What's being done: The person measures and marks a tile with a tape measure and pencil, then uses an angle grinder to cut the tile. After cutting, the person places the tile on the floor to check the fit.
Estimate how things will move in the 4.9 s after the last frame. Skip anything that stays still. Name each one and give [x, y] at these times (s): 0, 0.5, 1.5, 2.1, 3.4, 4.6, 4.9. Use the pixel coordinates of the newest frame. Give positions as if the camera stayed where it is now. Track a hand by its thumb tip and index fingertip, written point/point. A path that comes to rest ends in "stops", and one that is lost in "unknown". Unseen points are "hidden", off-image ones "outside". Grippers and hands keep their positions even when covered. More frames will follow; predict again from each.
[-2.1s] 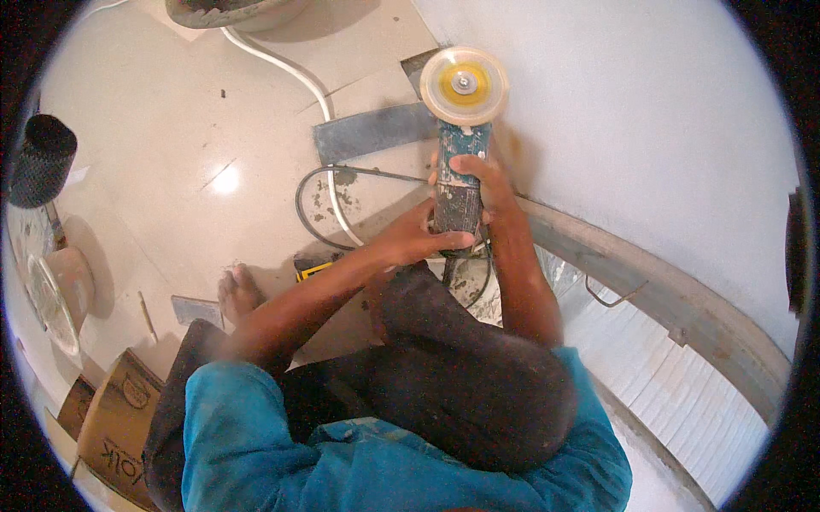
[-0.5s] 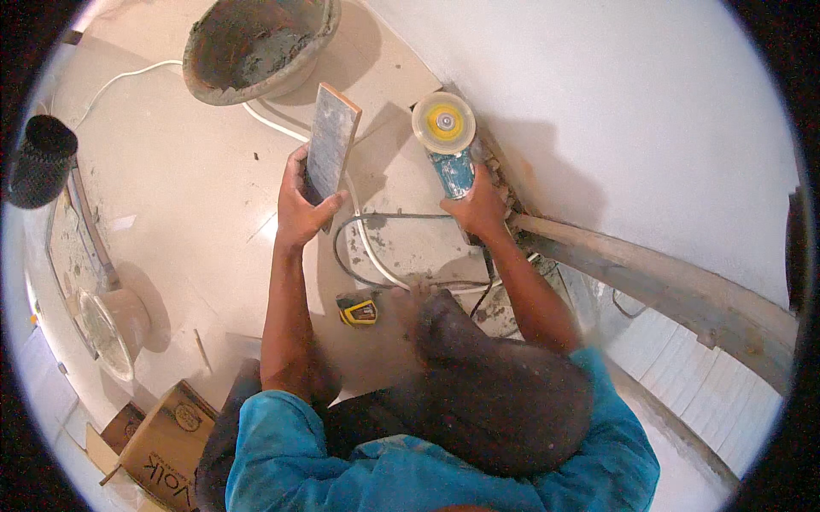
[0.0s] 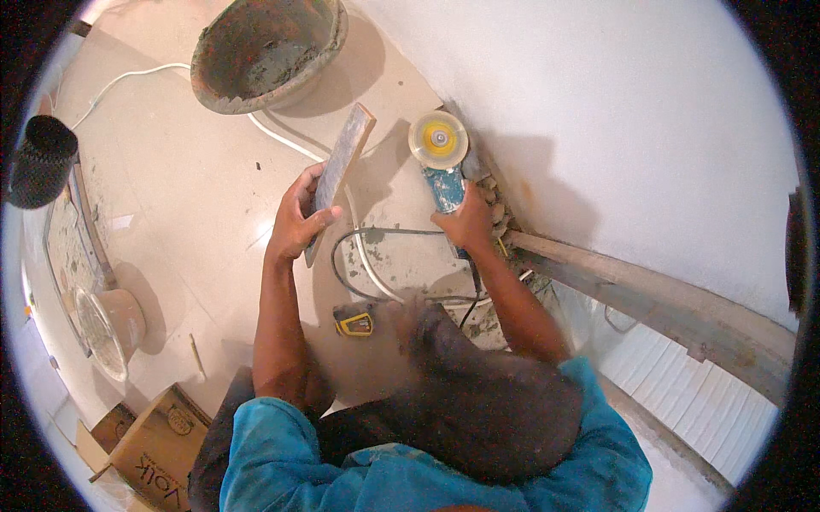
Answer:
angle grinder with yellow disc: [445, 175] [440, 176] [438, 181] [425, 184] [430, 180] [425, 178] [423, 170]
grey cut tile strip: [338, 177] [328, 177] [321, 174] [326, 163] [344, 155] [355, 127] [366, 96]
left hand: [342, 212]/[331, 165] [331, 206]/[326, 169] [320, 201]/[319, 160] [334, 190]/[325, 148] [354, 179]/[344, 142] [354, 160]/[353, 125] [358, 128]/[362, 106]
right hand: [435, 213]/[460, 184] [428, 214]/[454, 180] [437, 221]/[461, 180] [435, 224]/[455, 182] [447, 216]/[451, 170] [432, 213]/[446, 168] [425, 204]/[445, 157]

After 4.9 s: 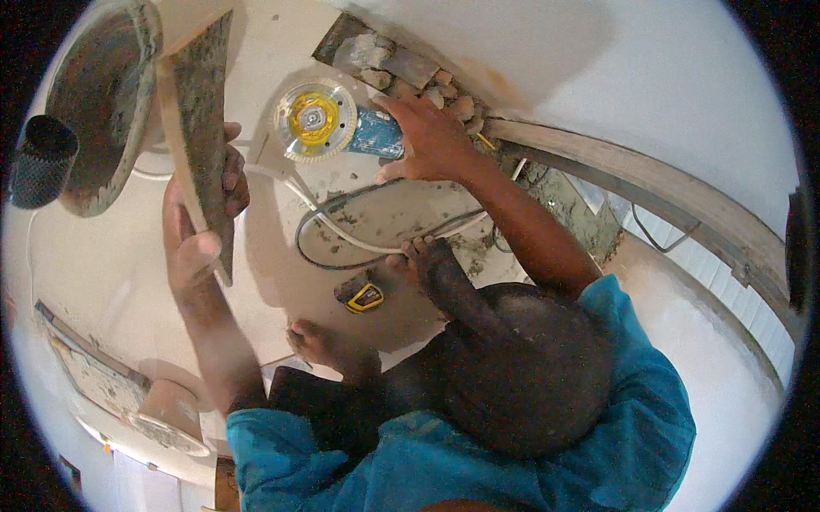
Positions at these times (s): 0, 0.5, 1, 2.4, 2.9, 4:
grey cut tile strip: [201, 141] outside hidden hidden hidden [740, 216]
small mortar bucket with pale handle: hidden hidden hidden [651, 13] [651, 13] [677, 25]
right hand: [385, 175]/[384, 99] [580, 432]/[586, 349] unknown

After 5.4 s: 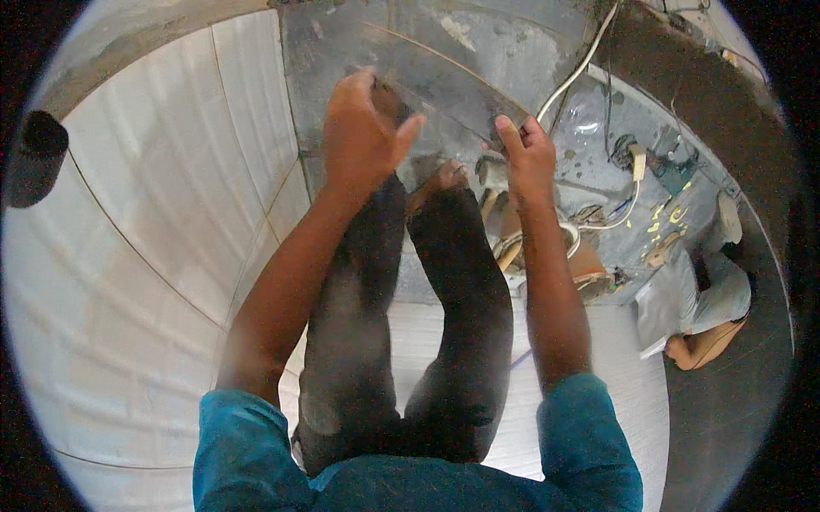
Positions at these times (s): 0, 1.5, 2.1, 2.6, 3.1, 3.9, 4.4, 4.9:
grey cut tile strip: [442, 87] outside outside outside outside outside outside outside
left hand: [416, 113]/[393, 70] outside outside outside outside outside outside outside
right hand: [492, 119]/[496, 115] outside outside outside outside outside [604, 103]/[608, 107] [568, 212]/[572, 216]

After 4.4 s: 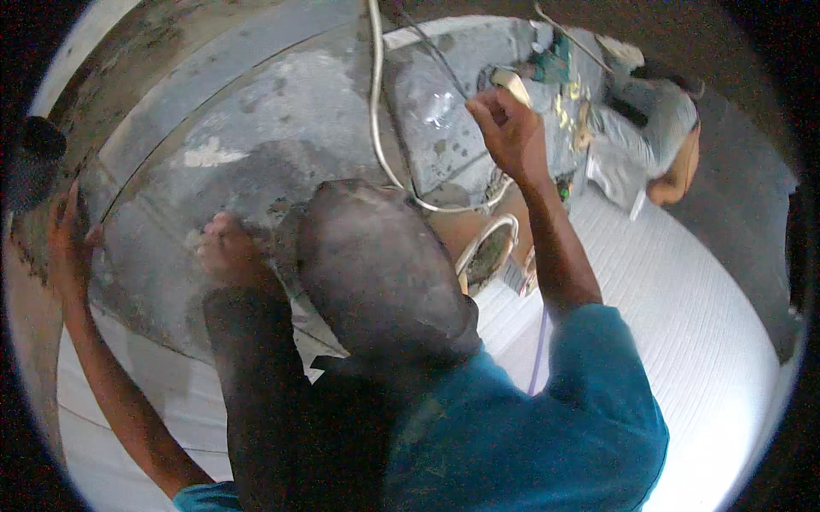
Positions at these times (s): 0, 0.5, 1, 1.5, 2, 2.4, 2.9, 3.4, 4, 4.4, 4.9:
grey cut tile strip: [87, 218] [95, 192] hidden [64, 345] [136, 362] [138, 376] [138, 372] [146, 370] [139, 368] [144, 399] hidden
wooden-handled trowel: hidden hidden hidden [564, 298] [93, 222] [84, 218] [77, 230] [76, 243] [62, 253] [45, 265] hidden
left hand: [87, 235]/[74, 191] [86, 226]/[79, 173] unknown
right hand: [470, 108]/[478, 105] [504, 243]/[510, 241] [482, 318]/[485, 311] [537, 326]/[548, 311] [99, 226]/[94, 201] [79, 219]/[74, 196] [78, 240]/[73, 217] [77, 250]/[70, 230] [65, 259]/[58, 232] [64, 254]/[53, 237] outside/[82, 415]

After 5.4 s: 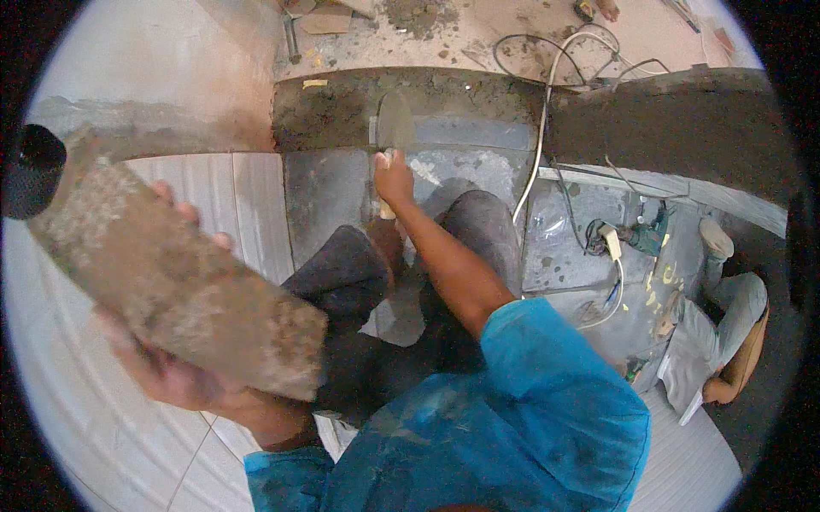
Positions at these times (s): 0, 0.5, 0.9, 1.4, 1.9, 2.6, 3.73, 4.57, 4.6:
grey cut tile strip: [173, 275] [203, 268] [199, 286] [194, 288] [213, 254] [211, 205] [215, 207] [208, 198] [211, 200]
wooden-handled trowel: [393, 131] [371, 122] [367, 110] [373, 103] [345, 109] [340, 112] [345, 103] [339, 110] [338, 109]
left hand: [104, 321]/[124, 220] [146, 302]/[165, 213] [139, 321]/[156, 221] [144, 259]/[160, 210] [160, 250]/[195, 205] [190, 201]/[190, 189] [174, 214]/[202, 183] [179, 195]/[185, 175] [170, 196]/[184, 175]
right hand: [376, 155]/[392, 152] [352, 143]/[368, 139] [343, 148]/[365, 138] [374, 110]/[383, 92] [363, 86]/[366, 79] [341, 81]/[334, 76] [363, 79]/[363, 75] [359, 85]/[364, 75] [360, 88]/[364, 77]

